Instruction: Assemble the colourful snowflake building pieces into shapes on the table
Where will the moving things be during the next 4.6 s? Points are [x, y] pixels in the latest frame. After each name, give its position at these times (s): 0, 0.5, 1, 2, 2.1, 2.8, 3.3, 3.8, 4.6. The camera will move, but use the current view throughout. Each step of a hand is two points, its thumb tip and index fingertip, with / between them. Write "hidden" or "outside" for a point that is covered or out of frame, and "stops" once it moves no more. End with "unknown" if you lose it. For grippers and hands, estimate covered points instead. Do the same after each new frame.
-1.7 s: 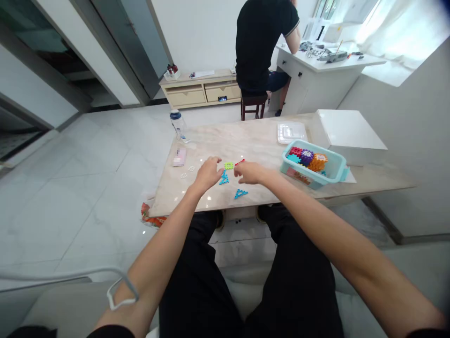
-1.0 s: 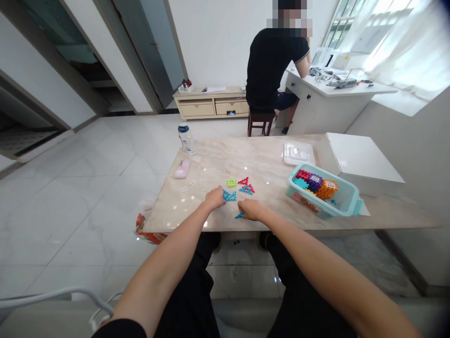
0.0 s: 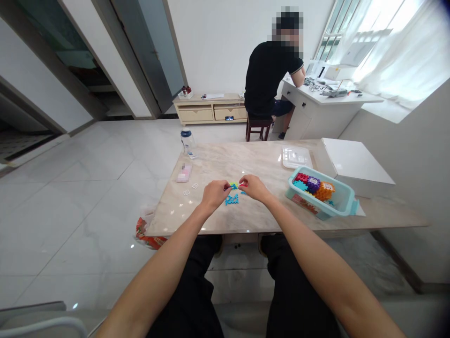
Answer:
blue triangle building piece: [235, 187] [247, 186] [242, 191] [239, 201] [239, 201] [239, 201] [239, 201] [247, 203] [240, 205]
left hand: [231, 189]/[230, 189] [249, 190]/[248, 182] [239, 193]/[240, 192] [219, 198]/[219, 196] [220, 200]/[220, 196] [239, 215]/[237, 204] [243, 202]/[247, 195] [231, 201]/[231, 200] [227, 204]/[227, 204]
right hand: [239, 187]/[240, 185] [246, 180]/[244, 185] [240, 196]/[241, 190] [239, 194]/[245, 193] [239, 192]/[244, 193] [254, 192]/[257, 194] [253, 195]/[256, 194] [249, 201]/[252, 197] [243, 209]/[241, 202]

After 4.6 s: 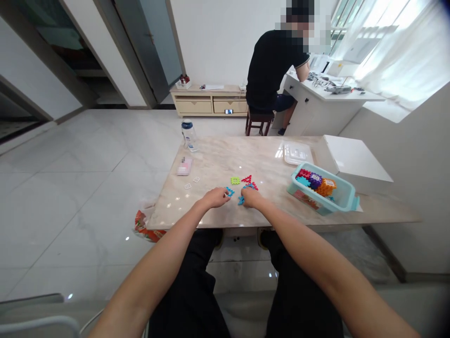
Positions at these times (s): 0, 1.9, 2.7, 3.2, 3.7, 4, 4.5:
blue triangle building piece: [241, 200] [250, 202] [250, 196] [253, 184] [248, 186] [246, 181] [245, 181]
blue triangle building piece: [229, 192] [232, 192] [234, 190] [253, 186] [240, 186] [238, 195] [238, 195]
left hand: [230, 199]/[229, 199] [234, 196]/[232, 197] [235, 197]/[235, 193] [261, 192]/[257, 186] [249, 181]/[243, 184] [249, 181]/[247, 187] [251, 178]/[250, 187]
right hand: [245, 204]/[243, 197] [250, 205]/[252, 198] [251, 204]/[254, 201] [251, 185]/[250, 187] [249, 181]/[250, 183] [246, 185]/[249, 181] [243, 187]/[245, 181]

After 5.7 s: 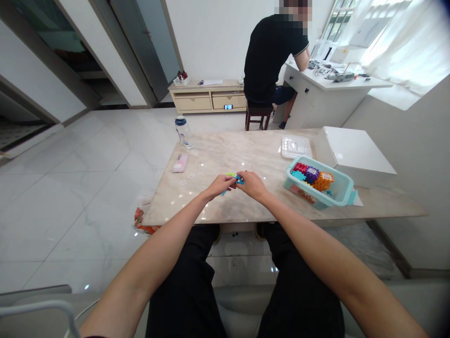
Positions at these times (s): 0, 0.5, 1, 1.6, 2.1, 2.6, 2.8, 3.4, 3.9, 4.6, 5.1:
blue triangle building piece: [240, 179] [239, 177] [237, 176] [237, 176] [237, 176] [236, 174] [239, 172] [250, 172] [248, 176] [244, 176] [237, 185]
blue triangle building piece: [224, 193] [224, 193] [224, 193] [224, 193] [224, 193] [224, 193] [224, 193] [231, 189] [224, 183] [213, 175] [221, 177]
left hand: [240, 180]/[239, 185] [238, 181]/[241, 177] [236, 179]/[237, 176] [234, 179]/[233, 184] [232, 178]/[232, 184] [230, 179]/[230, 183] [223, 182]/[225, 179] [228, 193]/[227, 187] [231, 197]/[231, 188] [213, 178]/[218, 173] [219, 181]/[224, 175]
right hand: [236, 184]/[236, 179] [236, 182]/[239, 181] [238, 182]/[242, 186] [240, 181]/[242, 184] [242, 180]/[241, 182] [240, 178]/[240, 180] [244, 176]/[245, 179] [254, 177]/[256, 181] [255, 181]/[256, 186] [249, 180]/[251, 184] [242, 188]/[244, 190]

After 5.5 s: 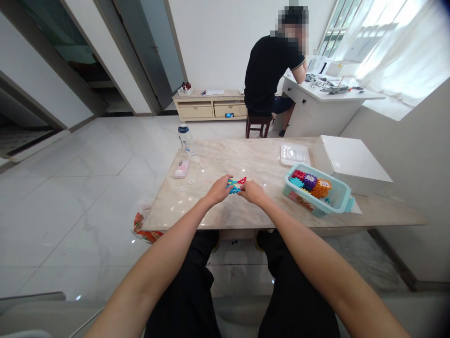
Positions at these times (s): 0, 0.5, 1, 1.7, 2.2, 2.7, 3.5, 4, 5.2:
blue triangle building piece: [236, 191] [235, 187] [234, 191] [235, 189] [234, 192] [236, 185] [237, 183] [238, 178] [246, 169]
blue triangle building piece: [230, 182] [230, 187] [230, 191] [232, 190] [231, 191] [232, 185] [233, 184] [235, 178] [244, 176]
left hand: [232, 186]/[234, 177] [237, 191]/[238, 183] [234, 197]/[237, 192] [235, 196]/[236, 190] [233, 196]/[236, 189] [231, 189]/[229, 193] [234, 189]/[231, 194] [234, 177]/[234, 183] [242, 181]/[241, 178]
right hand: [239, 193]/[241, 193] [239, 191]/[240, 195] [238, 192]/[239, 196] [236, 192]/[235, 191] [237, 196]/[239, 194] [240, 189]/[242, 188] [242, 185]/[242, 187] [241, 180]/[242, 185] [239, 170]/[240, 169]

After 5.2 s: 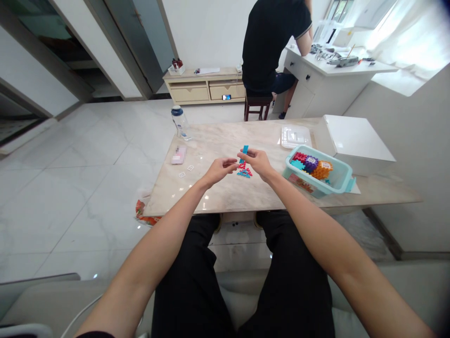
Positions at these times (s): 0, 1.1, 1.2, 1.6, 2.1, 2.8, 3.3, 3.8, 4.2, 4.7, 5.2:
blue triangle building piece: [244, 153] [239, 165] [238, 165] [228, 167] [220, 170] [228, 164] [238, 160] [238, 161] stops
blue triangle building piece: [242, 160] [237, 165] [236, 165] [227, 167] [219, 170] [226, 164] [237, 160] [237, 161] stops
blue triangle building piece: [244, 174] [244, 174] [244, 174] [244, 174] [227, 175] [239, 155] [249, 157] [245, 156] [241, 161] [246, 165] [243, 162]
left hand: [241, 166]/[239, 162] [238, 161]/[236, 166] [236, 162]/[235, 167] [227, 165]/[226, 170] [219, 168]/[218, 173] [227, 162]/[224, 167] [239, 159]/[237, 161] [239, 160]/[233, 160] [240, 164]/[235, 162] [242, 167]/[236, 167] [242, 168]/[240, 166]
right hand: [237, 154]/[238, 154] [234, 167]/[232, 159] [233, 168]/[231, 160] [247, 172]/[247, 169] [240, 177]/[239, 177] [238, 153]/[239, 161] [243, 162]/[246, 160] [243, 158]/[244, 155] [243, 163]/[241, 163] [237, 172]/[236, 165] [236, 172]/[236, 170]

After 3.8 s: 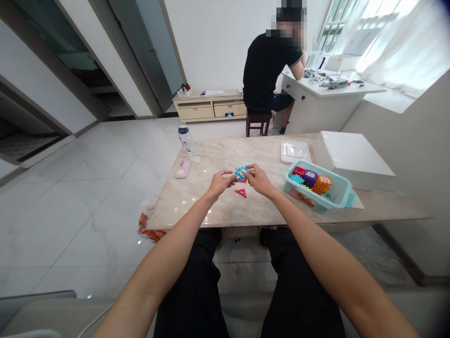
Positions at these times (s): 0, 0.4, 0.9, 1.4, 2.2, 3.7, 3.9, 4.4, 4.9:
blue triangle building piece: [239, 176] [240, 178] [239, 181] [238, 178] [240, 178] [241, 174] [243, 174] [240, 173] [247, 167]
blue triangle building piece: [238, 176] [239, 178] [238, 181] [237, 178] [239, 178] [240, 174] [242, 174] [238, 173] [246, 168]
blue triangle building piece: [243, 172] [239, 176] [244, 180] [241, 178] [242, 178] [246, 175] [247, 175] [242, 173] [272, 167]
left hand: [239, 175]/[234, 174] [241, 178]/[236, 176] [243, 181]/[237, 181] [242, 182]/[241, 180] [242, 182]/[244, 180] [244, 176]/[242, 172] [244, 174]/[239, 169] [241, 173]/[240, 173] [244, 168]/[243, 168]
right hand: [243, 172]/[244, 170] [244, 177]/[242, 177] [239, 185]/[238, 179] [237, 186]/[237, 184] [237, 186]/[235, 179] [237, 181]/[235, 173] [238, 179]/[238, 171] [240, 177]/[237, 169] [248, 170]/[246, 170]

